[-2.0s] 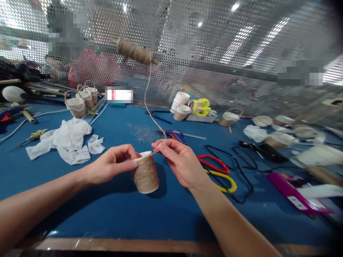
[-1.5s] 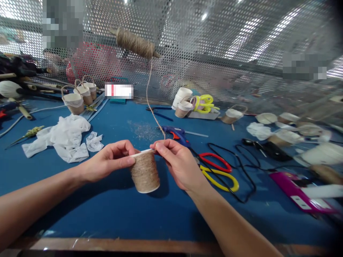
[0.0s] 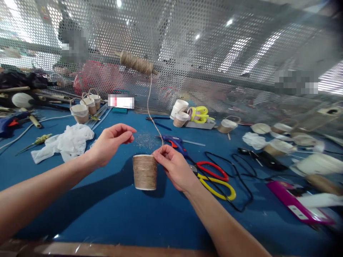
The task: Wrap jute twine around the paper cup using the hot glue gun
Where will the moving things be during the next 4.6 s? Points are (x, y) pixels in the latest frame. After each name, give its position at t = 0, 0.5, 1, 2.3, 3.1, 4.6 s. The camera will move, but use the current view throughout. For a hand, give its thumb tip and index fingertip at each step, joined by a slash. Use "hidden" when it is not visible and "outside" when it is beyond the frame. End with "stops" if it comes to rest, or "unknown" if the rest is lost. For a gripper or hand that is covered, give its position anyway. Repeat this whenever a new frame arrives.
twine-wrapped paper cup: (145, 172) (143, 176) (143, 175) (146, 169) (147, 162) (146, 162)
blue hot glue gun: (176, 143) (176, 143) (176, 143) (176, 143) (188, 147) (181, 163)
strand of jute twine: (148, 111) (149, 114) (148, 114) (141, 112) stops
left hand: (133, 133)/(134, 133) (148, 170)/(141, 168) (146, 169)/(137, 169) (142, 163)/(138, 165) (141, 159)/(135, 160) (142, 158)/(136, 160)
right hand: (152, 151)/(157, 155) (148, 157)/(153, 160) (150, 156)/(154, 159) (179, 140)/(180, 139) (176, 151)/(176, 152) (169, 170)/(182, 185)

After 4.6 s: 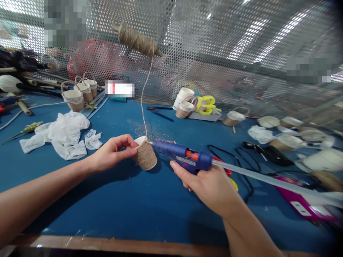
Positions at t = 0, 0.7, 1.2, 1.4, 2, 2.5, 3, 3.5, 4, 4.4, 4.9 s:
blue hot glue gun: (185, 156) (233, 124) (183, 151) (181, 153) (181, 159) (183, 157) (182, 159) (184, 155) (185, 154) (185, 152) (181, 157)
right hand: (171, 163)/(184, 180) (209, 120)/(213, 123) (169, 158)/(176, 173) (167, 159)/(178, 178) (165, 166)/(177, 181) (168, 163)/(181, 182) (167, 165)/(180, 183) (170, 162)/(181, 179) (170, 160)/(184, 180) (171, 157)/(186, 177) (166, 165)/(179, 182)

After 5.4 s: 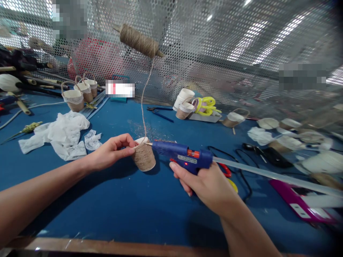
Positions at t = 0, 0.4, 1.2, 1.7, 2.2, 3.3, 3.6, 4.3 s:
twine-wrapped paper cup: (144, 155) (145, 154) (144, 155) (144, 154) (146, 157) (143, 170) (146, 171) (148, 174)
blue hot glue gun: (185, 156) (183, 152) (181, 159) (183, 151) (186, 136) (176, 140) stops
strand of jute twine: (142, 98) (142, 98) (142, 98) (142, 98) (142, 98) (166, 102) (165, 102) (161, 101)
left hand: (137, 149)/(132, 150) (138, 150)/(132, 151) (137, 149)/(132, 150) (137, 149)/(132, 151) (138, 151)/(132, 152) (140, 159)/(132, 159) (141, 159)/(133, 159) (138, 160)/(131, 160)
right hand: (169, 162)/(183, 181) (170, 156)/(182, 175) (166, 166)/(178, 181) (169, 156)/(180, 174) (177, 137)/(179, 142) (162, 146)/(162, 148) (161, 146)/(163, 150) (156, 145)/(158, 150)

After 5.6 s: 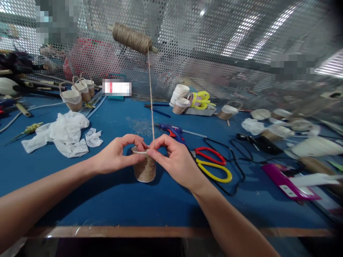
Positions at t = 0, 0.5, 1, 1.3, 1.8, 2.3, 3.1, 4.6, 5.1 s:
twine-wrapped paper cup: (144, 165) (144, 164) (145, 166) (145, 163) (139, 177) (139, 172) (143, 160) stops
spool of jute twine: (132, 39) (132, 39) (132, 39) (132, 39) (140, 30) (144, 28) (134, 20) (150, 36) (133, 40)
strand of jute twine: (151, 98) (149, 98) (149, 99) (153, 98) (152, 96) (150, 96) (146, 86) (136, 94) (138, 99)
left hand: (145, 157)/(141, 154) (146, 156)/(141, 157) (149, 156)/(140, 158) (146, 152)/(138, 153) (145, 165)/(137, 164) (144, 162)/(137, 160) (141, 123)/(139, 119) (137, 31)/(140, 35) (144, 62)/(144, 66)
right hand: (148, 149)/(153, 152) (147, 149)/(152, 152) (149, 106)/(146, 114) (153, 85)/(150, 83) (158, 135)/(152, 135) (149, 132)/(145, 134) (147, 115)/(144, 117) (139, 50)/(139, 53) (134, 86)/(135, 87)

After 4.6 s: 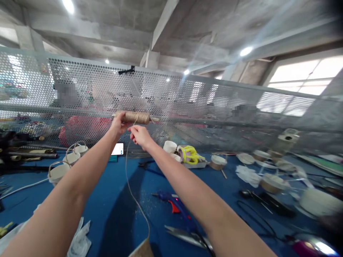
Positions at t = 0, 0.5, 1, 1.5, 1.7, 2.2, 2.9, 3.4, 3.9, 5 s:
twine-wrapped paper cup: (143, 251) (143, 251) outside outside outside outside (142, 256) (140, 250) (141, 250) (141, 256)
blue hot glue gun: (177, 204) (177, 204) (177, 204) (177, 204) (177, 204) (171, 205) (186, 226) outside outside hidden
spool of jute twine: (135, 117) (122, 118) stops
strand of jute twine: (126, 168) (129, 177) (125, 190) stops
left hand: (125, 112)/(127, 113) (132, 132)/(132, 133) (126, 252)/(122, 252) outside outside outside outside outside outside outside
right hand: (127, 128)/(128, 127) (124, 156)/(125, 155) (146, 254)/(146, 249) outside outside (171, 211)/(174, 207) (177, 235)/(175, 233) outside outside unknown

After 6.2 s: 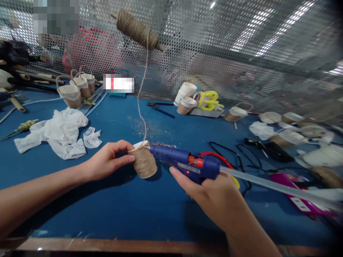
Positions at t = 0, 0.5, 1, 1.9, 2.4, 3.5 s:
blue hot glue gun: (187, 163) (186, 164) (189, 158) (189, 161) (189, 155) (184, 167)
right hand: (187, 171)/(166, 171) (180, 171)/(166, 176) (190, 167)/(168, 163) (180, 168)/(172, 172) (178, 158)/(175, 160) (175, 173)/(168, 172)

